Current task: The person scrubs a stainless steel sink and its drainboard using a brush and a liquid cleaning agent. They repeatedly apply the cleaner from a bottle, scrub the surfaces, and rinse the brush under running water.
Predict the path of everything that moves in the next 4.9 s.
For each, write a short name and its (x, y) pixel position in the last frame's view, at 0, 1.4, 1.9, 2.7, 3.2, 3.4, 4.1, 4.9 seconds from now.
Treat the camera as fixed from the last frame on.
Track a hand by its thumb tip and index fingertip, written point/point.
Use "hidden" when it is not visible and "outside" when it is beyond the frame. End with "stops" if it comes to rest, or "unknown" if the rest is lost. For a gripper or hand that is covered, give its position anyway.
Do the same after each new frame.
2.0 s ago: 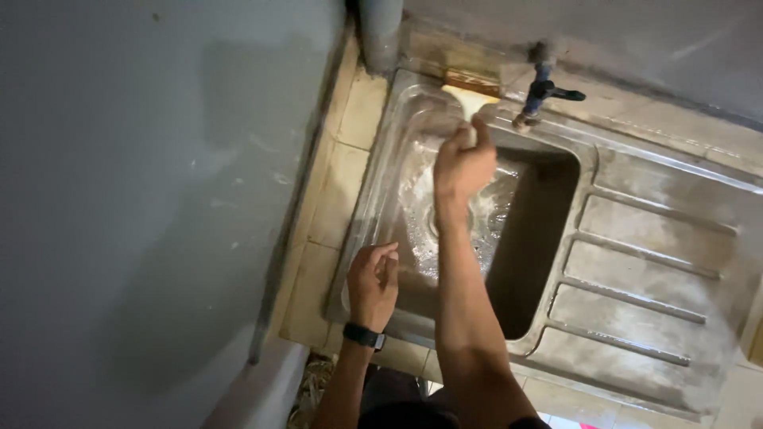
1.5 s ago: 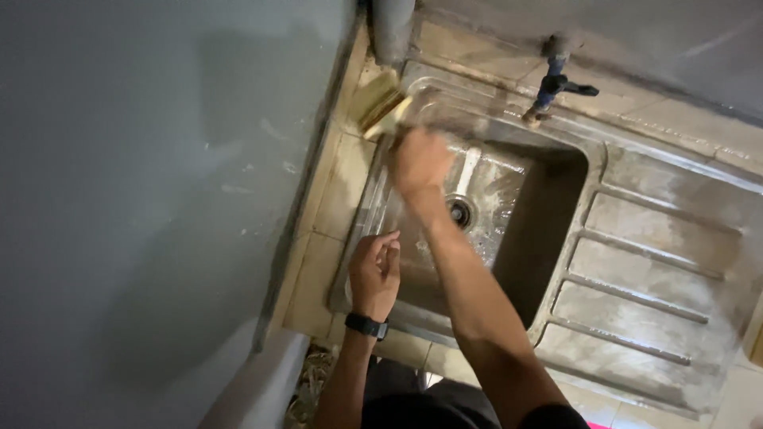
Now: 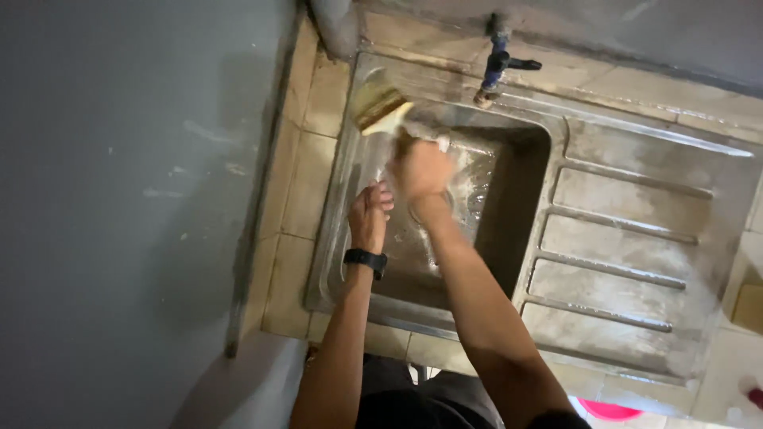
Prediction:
wide paintbrush with cream handle: (385, 114) (478, 105) (398, 95) (403, 87) (458, 91) (554, 112) (539, 106) (585, 130)
left hand: (376, 187)/(385, 187) (399, 196)/(403, 197) (397, 194)/(402, 196) (412, 147)/(410, 152) (419, 168)/(424, 169) (425, 173)/(431, 174) (469, 187)/(473, 184) (510, 199)/(513, 195)
right hand: (400, 151)/(404, 155) (498, 155)/(492, 163) (407, 145)/(416, 140) (411, 132)/(417, 118) (460, 139)/(463, 133) (536, 149)/(550, 143) (533, 150)/(523, 156) (565, 163)/(579, 184)

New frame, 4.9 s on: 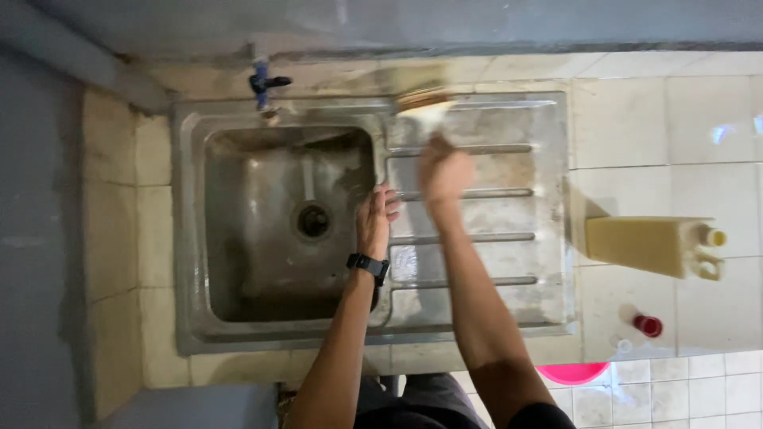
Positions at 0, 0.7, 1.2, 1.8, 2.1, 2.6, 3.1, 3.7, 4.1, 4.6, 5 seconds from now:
wide paintbrush with cream handle: (426, 105) (482, 103) (491, 104) (330, 123) (402, 105) (336, 114) (326, 125) (294, 146) (318, 145) (316, 138) (325, 139)
left hand: (376, 189)/(387, 184) (378, 185)/(386, 180) (341, 187)/(352, 183) (327, 194)/(339, 191) (290, 195)/(308, 192) (246, 206)/(269, 199) (261, 201)/(282, 196) (313, 197)/(320, 197) (292, 197)/(313, 195) (283, 209)/(303, 206) (245, 229)/(267, 221)
right hand: (421, 140)/(445, 154) (490, 141)/(486, 137) (489, 135)/(497, 128) (350, 153)/(355, 157) (407, 134)/(409, 133) (350, 152)/(362, 163) (340, 158)/(350, 168) (305, 184)/(316, 191) (341, 170)/(343, 177) (322, 164)/(338, 177) (338, 178)/(342, 175)

